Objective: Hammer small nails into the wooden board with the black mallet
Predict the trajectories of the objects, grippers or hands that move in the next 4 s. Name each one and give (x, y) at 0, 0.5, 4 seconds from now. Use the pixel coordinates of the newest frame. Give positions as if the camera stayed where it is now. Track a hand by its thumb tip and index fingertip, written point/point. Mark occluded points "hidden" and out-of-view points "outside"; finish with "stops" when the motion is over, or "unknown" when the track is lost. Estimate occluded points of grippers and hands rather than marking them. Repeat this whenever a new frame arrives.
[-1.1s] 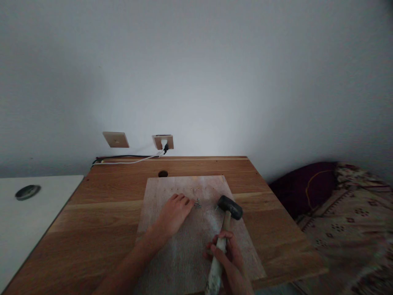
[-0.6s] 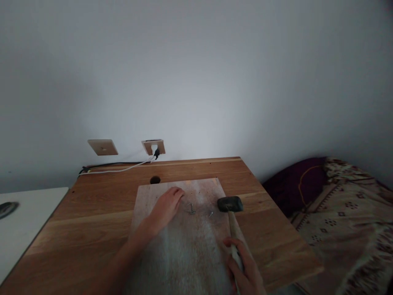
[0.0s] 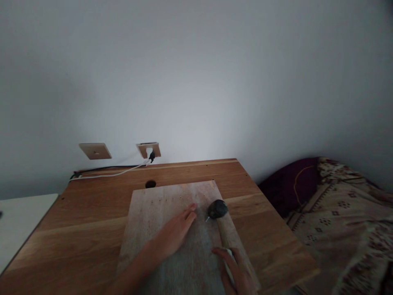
black mallet with white handle: (223, 238) (227, 234) (214, 226)
left hand: (186, 224)/(199, 221) (201, 194)/(208, 192) (194, 196)/(198, 189)
right hand: (226, 267)/(212, 251) (227, 252)/(228, 229) (208, 222)/(205, 215)

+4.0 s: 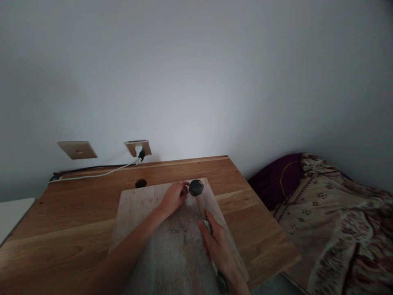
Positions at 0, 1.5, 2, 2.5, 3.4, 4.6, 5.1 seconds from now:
black mallet with white handle: (204, 223) (218, 229) (204, 227) (194, 225) (211, 238) (185, 225) (199, 228)
left hand: (185, 194)/(190, 187) (179, 194)/(182, 194) (177, 196)/(181, 191) (166, 206)/(171, 202) (167, 198)/(169, 200) (166, 199)/(175, 186) (168, 207)/(177, 200)
right hand: (199, 219)/(196, 212) (212, 228)/(212, 221) (198, 225)/(196, 219) (188, 225)/(187, 219) (207, 241)/(209, 230) (179, 224)/(179, 216) (191, 228)/(191, 221)

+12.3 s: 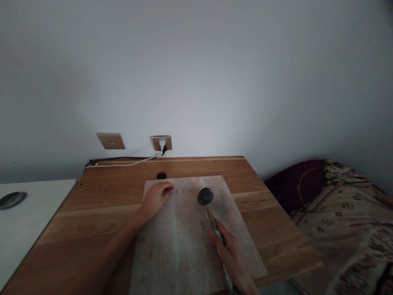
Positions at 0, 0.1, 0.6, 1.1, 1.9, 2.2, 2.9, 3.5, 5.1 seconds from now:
black mallet with white handle: (215, 230) (212, 229) (200, 222) (187, 219) (222, 230) (215, 227) (207, 231) (205, 232) (216, 233)
small metal nail: (172, 190) (172, 190) (171, 189) (169, 191) (164, 192) (164, 192) (163, 191) (165, 192) hidden
left hand: (171, 190)/(174, 189) (170, 190)/(172, 189) (170, 192)/(174, 187) (167, 194)/(172, 184) (204, 234)/(200, 234) (200, 233)/(195, 236) (161, 191)/(165, 190) (164, 192)/(168, 191) (170, 248)/(184, 236)

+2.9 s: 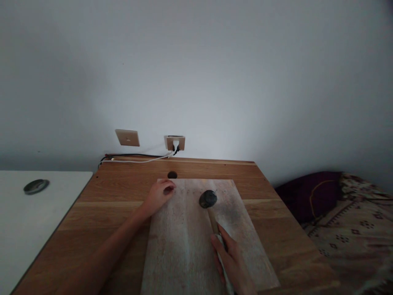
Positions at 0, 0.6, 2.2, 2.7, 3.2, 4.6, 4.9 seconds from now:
black mallet with white handle: (217, 234) (214, 234) (226, 237) (202, 220) stops
pale wooden board: (203, 229) (203, 229) (203, 229) (203, 229) (203, 229) (238, 221) (198, 220)
left hand: (172, 190)/(176, 189) (175, 191)/(179, 190) (189, 246)/(202, 236) unknown
right hand: (210, 233)/(208, 225) (208, 234)/(206, 224) (221, 235)/(216, 225) (213, 241)/(211, 231) (232, 244)/(227, 235) (289, 237)/(282, 226) (252, 239)/(250, 231)

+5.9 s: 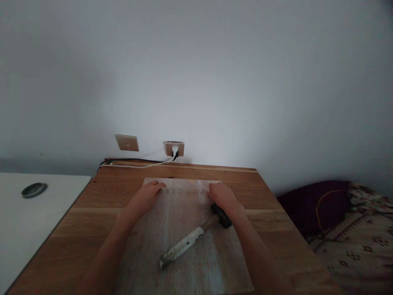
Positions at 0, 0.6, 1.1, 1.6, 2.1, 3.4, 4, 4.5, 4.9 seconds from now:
pale wooden board: (183, 234) (183, 234) (183, 234) (183, 234) (183, 234) (183, 234) (147, 227) (131, 223) (179, 232)
left hand: (158, 190)/(165, 188) (165, 187)/(164, 188) (169, 179)/(168, 184) (172, 192)/(172, 193) (175, 186)/(173, 192) (173, 210)/(175, 207) (105, 238)/(110, 231) unknown
right hand: (211, 189)/(211, 191) (204, 189)/(201, 192) (195, 189)/(193, 192) (185, 189)/(184, 192) (184, 187)/(180, 189) (240, 239)/(238, 231) (199, 237)/(198, 225) (187, 240)/(184, 229) (232, 243)/(231, 234)

